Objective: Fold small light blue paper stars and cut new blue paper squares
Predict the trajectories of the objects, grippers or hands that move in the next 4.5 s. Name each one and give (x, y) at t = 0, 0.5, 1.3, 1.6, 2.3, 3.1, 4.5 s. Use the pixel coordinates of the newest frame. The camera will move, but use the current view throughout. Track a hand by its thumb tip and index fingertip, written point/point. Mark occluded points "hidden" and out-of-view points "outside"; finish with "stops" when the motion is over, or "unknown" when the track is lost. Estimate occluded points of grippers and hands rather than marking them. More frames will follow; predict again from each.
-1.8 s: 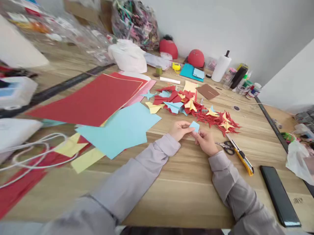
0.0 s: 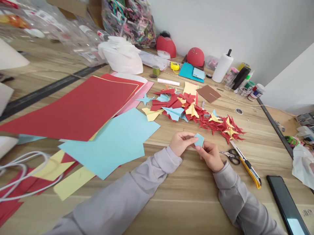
left hand: (201, 139)/(199, 138) (202, 142)/(199, 139) (203, 148)/(201, 133) (203, 149)/(204, 132) (202, 149)/(203, 135) (202, 149)/(205, 136) (201, 139)/(202, 133)
right hand: (197, 146)/(201, 155) (201, 140)/(199, 149) (202, 138)/(202, 149) (205, 136)/(202, 148) (199, 140)/(200, 147) (196, 143)/(200, 149) (200, 140)/(201, 149)

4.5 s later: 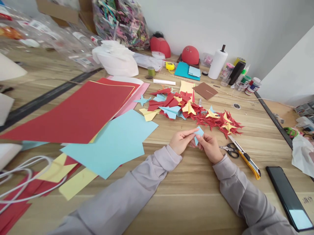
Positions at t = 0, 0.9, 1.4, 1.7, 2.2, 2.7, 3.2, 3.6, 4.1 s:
light blue folded paper star: (199, 134) (197, 133) (195, 132) (195, 132) (190, 134) (190, 136) (195, 131) stops
left hand: (198, 135)/(200, 129) (198, 136)/(196, 129) (195, 132)/(191, 130) (192, 129)/(191, 128) (199, 140)/(195, 130) (197, 136)/(195, 137) (195, 130)/(195, 131) (194, 131)/(193, 133) (195, 135)/(196, 128)
right hand: (197, 136)/(199, 145) (193, 140)/(194, 141) (193, 139)/(197, 144) (193, 139)/(196, 146) (191, 142)/(194, 148) (190, 144)/(197, 150) (194, 138)/(196, 146) (193, 139)/(197, 146) (198, 135)/(197, 144)

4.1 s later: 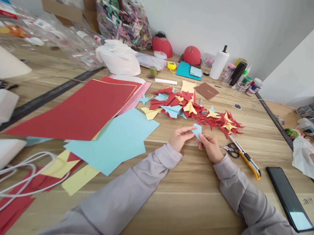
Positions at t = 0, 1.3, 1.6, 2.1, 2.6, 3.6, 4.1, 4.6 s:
right hand: (199, 134)/(198, 143) (198, 135)/(199, 143) (200, 133)/(201, 142) (203, 131)/(201, 140) (203, 132)/(201, 140) (203, 131)/(200, 137) (200, 134)/(203, 134) (200, 135)/(204, 132)

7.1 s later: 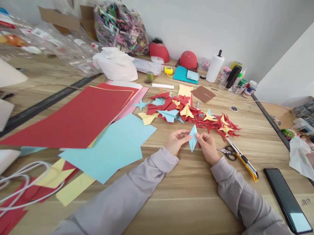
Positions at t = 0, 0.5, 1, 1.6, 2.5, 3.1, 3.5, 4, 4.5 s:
left hand: (194, 137)/(191, 133) (195, 139)/(191, 135) (193, 136)/(191, 133) (192, 137)/(191, 132) (193, 139)/(193, 138) stops
right hand: (196, 134)/(198, 142) (193, 142)/(195, 147) (194, 142)/(197, 135) (198, 140)/(193, 140) (194, 142)/(194, 141) (197, 138)/(198, 139) (196, 138)/(198, 139) (195, 138)/(196, 144) (196, 137)/(197, 144)

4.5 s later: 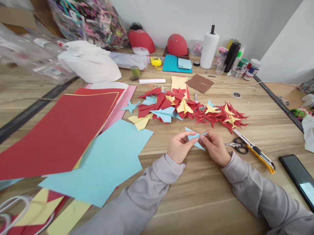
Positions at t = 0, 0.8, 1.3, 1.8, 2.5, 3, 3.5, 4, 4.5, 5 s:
light blue folded paper star: (195, 138) (195, 138) (196, 138) (196, 137) (196, 137) (199, 130) (202, 133) (204, 137) (202, 139) (201, 139)
left hand: (199, 139)/(197, 135) (199, 140)/(196, 136) (199, 140)/(196, 135) (199, 138)/(196, 134) (197, 138)/(197, 133) (195, 141)/(201, 132) (198, 142)/(203, 139) (198, 138)/(200, 138) (199, 137)/(196, 137) (199, 135)/(194, 136)

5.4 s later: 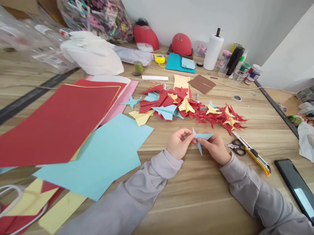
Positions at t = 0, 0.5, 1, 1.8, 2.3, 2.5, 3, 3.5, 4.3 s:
left hand: (199, 134)/(194, 136) (201, 137)/(194, 137) (201, 137)/(194, 130) (201, 139)/(197, 132) (198, 141)/(195, 136) (201, 141)/(198, 136) (200, 139)/(198, 138) (196, 132)/(197, 133) (196, 134)/(198, 134)

